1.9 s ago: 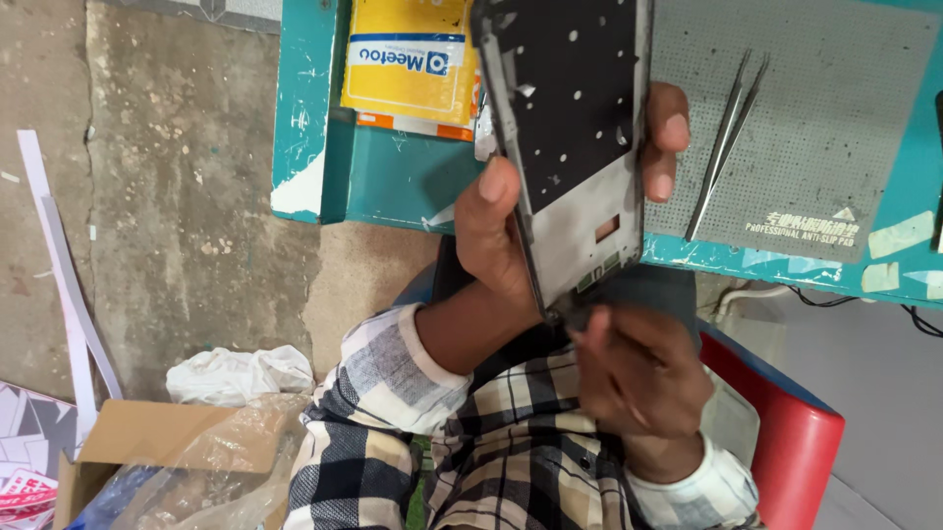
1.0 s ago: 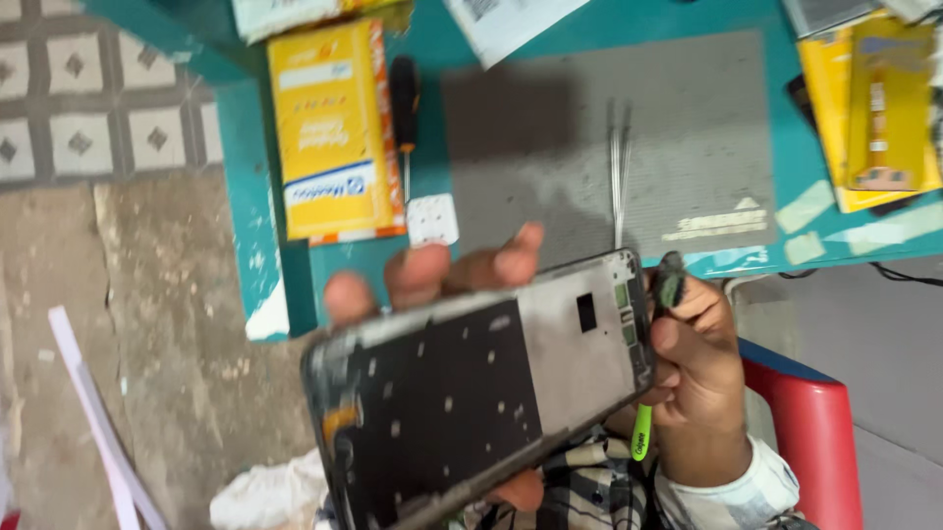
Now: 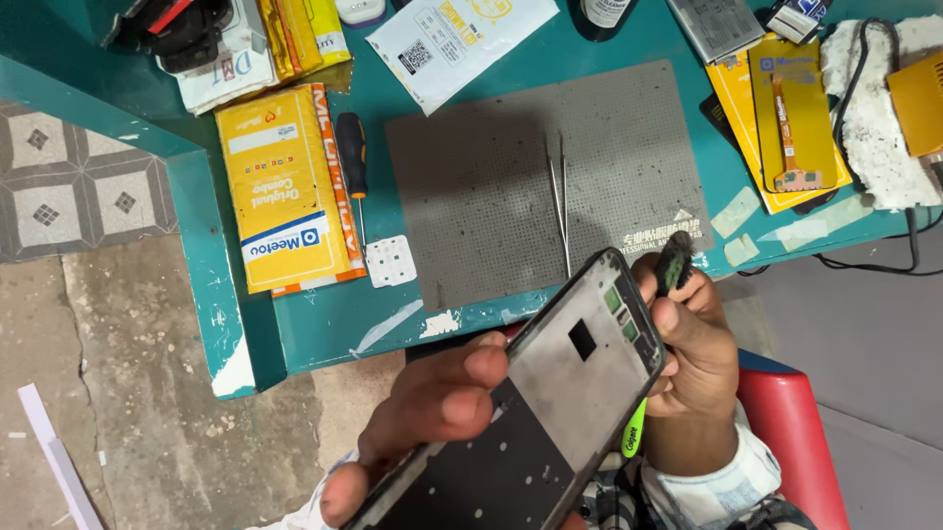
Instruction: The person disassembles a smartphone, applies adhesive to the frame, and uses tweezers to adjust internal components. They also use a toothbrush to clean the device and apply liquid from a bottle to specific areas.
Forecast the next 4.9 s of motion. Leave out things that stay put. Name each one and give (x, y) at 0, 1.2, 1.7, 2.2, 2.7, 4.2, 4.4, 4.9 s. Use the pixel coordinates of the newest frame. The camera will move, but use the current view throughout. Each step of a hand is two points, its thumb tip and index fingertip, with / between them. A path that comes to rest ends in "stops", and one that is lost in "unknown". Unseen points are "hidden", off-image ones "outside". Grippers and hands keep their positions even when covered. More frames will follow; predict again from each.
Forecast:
smartphone frame: (516, 420) (531, 396) (551, 368) (597, 364) (566, 332) (457, 362) (448, 364) (410, 346)
green and black toothbrush: (654, 347) (646, 343) (682, 324) (716, 318) (679, 303) hidden hidden (679, 146)
left hand: (545, 524)/(378, 439) (574, 503)/(402, 438) (465, 506)/(427, 453) (432, 503)/(449, 474) (449, 450)/(491, 353) (355, 275)/(392, 186) (343, 304)/(358, 215) (308, 319)/(327, 219)
right hand: (673, 309)/(647, 299) (660, 294)/(628, 291) (715, 283)/(687, 264) (769, 281)/(737, 275) (702, 254)/(683, 265) (635, 74)/(654, 32) (670, 40)/outside unknown

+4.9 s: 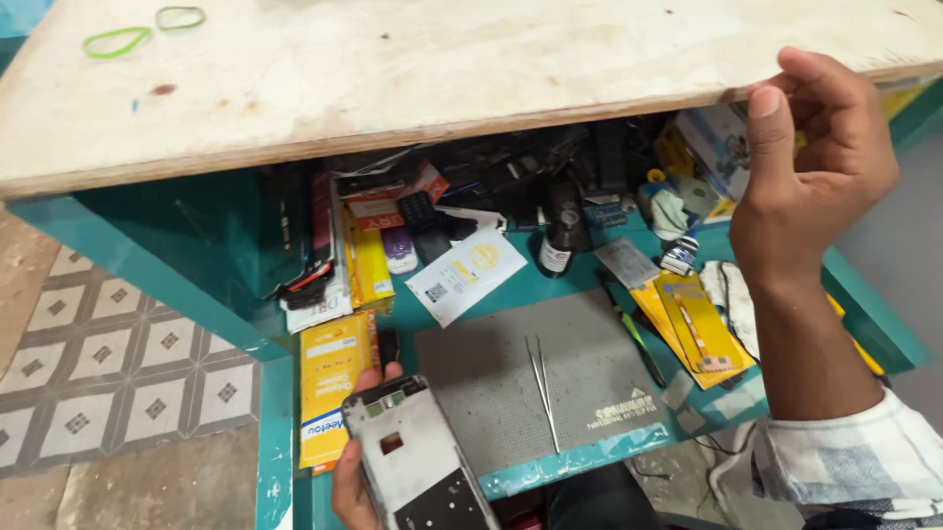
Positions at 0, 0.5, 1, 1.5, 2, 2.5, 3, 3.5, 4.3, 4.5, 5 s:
smartphone frame: (420, 474) outside outside (365, 491) (407, 468) (442, 479) (437, 484) (440, 484) (449, 496) (444, 492) (420, 470)
dark brown needle-tip bottle: (560, 240) (560, 240) (560, 240) (524, 237) (482, 311) (476, 309) (485, 301) (489, 299) (489, 306) stops
left hand: (349, 444)/(367, 376) outside/(226, 429) outside/(166, 443) (377, 525)/(323, 413) outside/(362, 411) (413, 434)/(404, 368) (418, 447)/(410, 391) (426, 450)/(411, 398) (404, 426)/(416, 369) (399, 424)/(407, 368) (417, 489)/(384, 400)
right hand: (774, 83)/(793, 65) (637, 274)/(637, 264) (546, 291)/(583, 241) (508, 255)/(532, 219) (475, 333)/(477, 291) (463, 335)/(464, 309) (472, 327)/(470, 306) (473, 326)/(472, 307) (475, 326)/(474, 316) (477, 328)/(475, 316) (476, 335)/(470, 324)

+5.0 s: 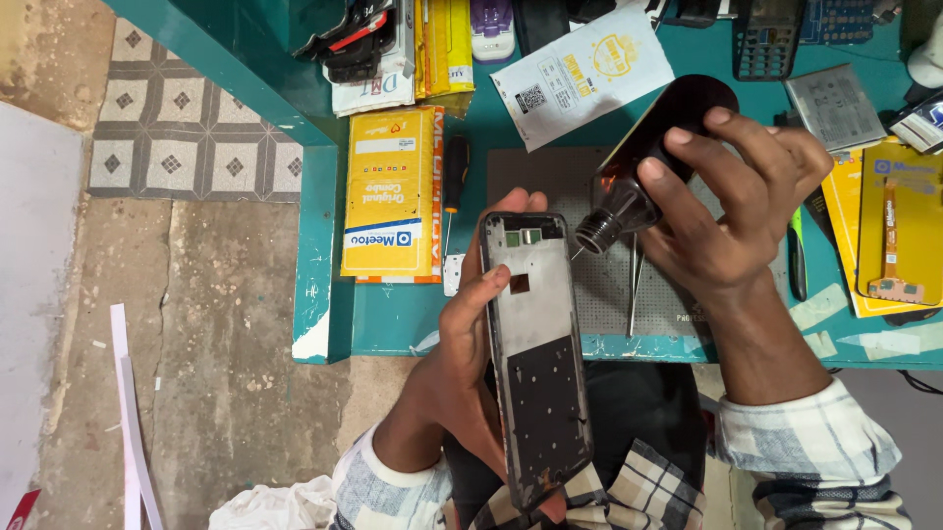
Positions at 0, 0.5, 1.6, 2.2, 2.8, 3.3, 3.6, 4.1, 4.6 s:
smartphone frame: (536, 356) (540, 351) (522, 345) (515, 332) (493, 314) (469, 288) (459, 281) (441, 270) (517, 257)
dark brown needle-tip bottle: (663, 155) (662, 154) (657, 179) (660, 186) (655, 199) (653, 202) (653, 205) (641, 213) (768, 64)
left hand: (526, 374)/(505, 251) (547, 493)/(500, 279) (540, 413)/(487, 274) (541, 419)/(475, 276) (512, 367)/(433, 212) (539, 415)/(395, 225) (544, 408)/(372, 224) (538, 395)/(349, 219) (559, 367)/(482, 196)
right hand: (631, 186)/(642, 170) (632, 195)/(640, 175) (614, 223)/(632, 214) (627, 231)/(631, 235) (627, 239)/(625, 254) (628, 236)/(621, 257) (629, 240)/(621, 259) (622, 240)/(620, 261) (705, 105)/(796, 43)

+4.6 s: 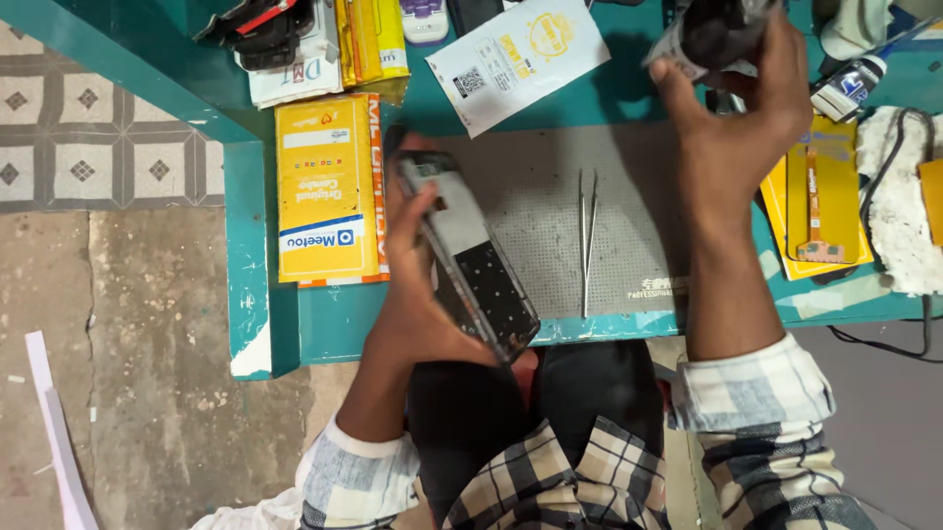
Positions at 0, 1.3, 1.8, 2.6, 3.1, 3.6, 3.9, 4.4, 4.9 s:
smartphone frame: (469, 253) (527, 250) stops
metal tweezers: (586, 243) (660, 138) (591, 137) (590, 148) (585, 146) stops
left hand: (522, 363)/(424, 190) (533, 359)/(522, 173) (536, 358)/(521, 170) (535, 360)/(521, 170) (539, 352)/(521, 169) (536, 354)/(515, 172) (538, 356)/(516, 171) (538, 355)/(514, 175) (534, 351)/(507, 173)
right hand: (655, 77)/(742, 6) (607, 166)/(637, 147) (536, 166)/(560, 142) (522, 174)/(556, 156) (519, 175)/(553, 157) (522, 170)/(556, 156) (521, 169)/(555, 154) (517, 176)/(550, 149) (520, 190)/(547, 159)

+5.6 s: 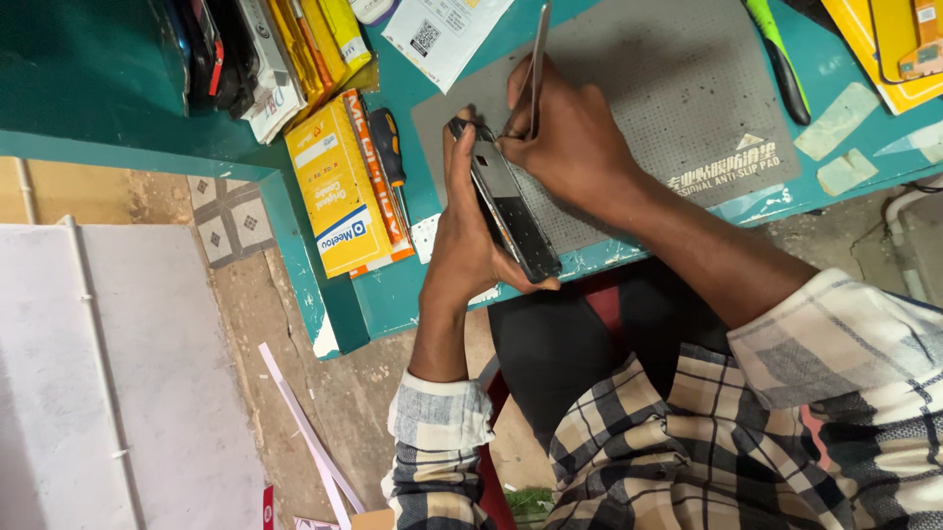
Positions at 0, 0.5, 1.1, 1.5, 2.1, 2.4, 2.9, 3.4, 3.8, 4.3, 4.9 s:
smartphone frame: (507, 202) (506, 200) (505, 201) (506, 200) (503, 201) (504, 202) (504, 202) (507, 202) (506, 202) (495, 178) (492, 173)
metal tweezers: (533, 74) (534, 76) (543, 76) (543, 79) (546, 98) (552, 114) (564, 143) (587, 185) (589, 194) (570, 164) (580, 164)
left hand: (562, 299)/(461, 129) (562, 296)/(461, 129) (563, 297)/(460, 129) (565, 296)/(461, 130) (562, 296)/(459, 128) (562, 296)/(460, 130) (560, 298)/(460, 128) (562, 296)/(464, 130) (563, 295)/(462, 130) (547, 267)/(451, 109) (548, 266)/(447, 107)
right hand: (508, 142)/(518, 103) (507, 146)/(519, 103) (507, 145)/(524, 108) (508, 148)/(526, 108) (514, 167)/(530, 129) (518, 179)/(535, 142) (533, 205)/(549, 167) (552, 240)/(568, 207) (560, 248)/(573, 219) (548, 223)/(559, 189) (549, 221)/(563, 193)

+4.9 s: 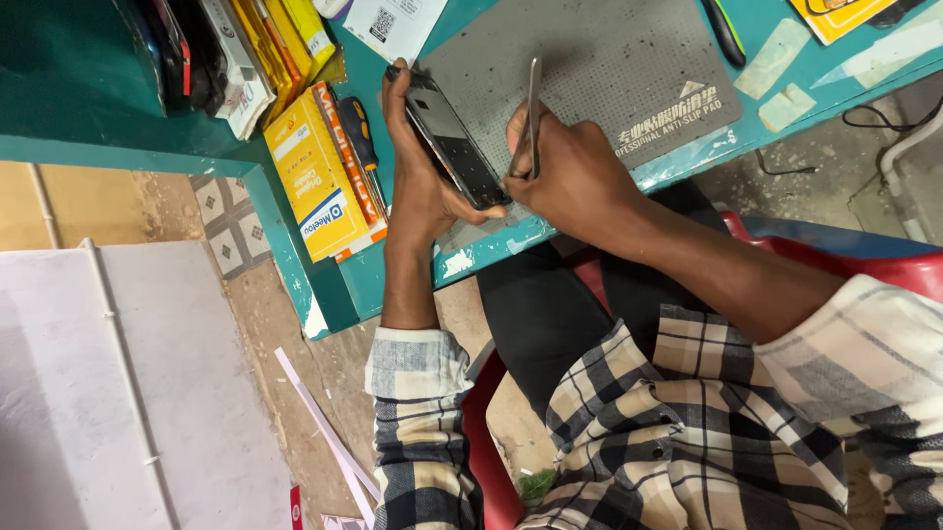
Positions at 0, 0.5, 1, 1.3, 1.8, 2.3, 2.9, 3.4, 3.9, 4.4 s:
smartphone frame: (449, 138) (451, 139) (453, 141) (452, 143) (447, 135) (449, 131) (445, 139) (456, 151) stops
metal tweezers: (530, 119) (533, 114) (546, 94) (573, 107) (591, 103) (641, 21) (575, 44) outside (478, 5) (476, 13)
left hand: (516, 226)/(398, 78) (518, 226)/(398, 80) (518, 232)/(398, 80) (521, 226)/(398, 83) (517, 232)/(392, 77) (520, 223)/(404, 72) (519, 227)/(400, 78) (506, 247)/(403, 83) stops
right hand: (509, 180)/(517, 149) (513, 185)/(522, 150) (516, 184)/(529, 147) (519, 174)/(537, 137) (543, 154)/(568, 105) (569, 111)/(585, 80) (528, 96)/(531, 76) (456, 40)/(470, 2) (445, 65)/(462, 20) (443, 72)/(463, 29)

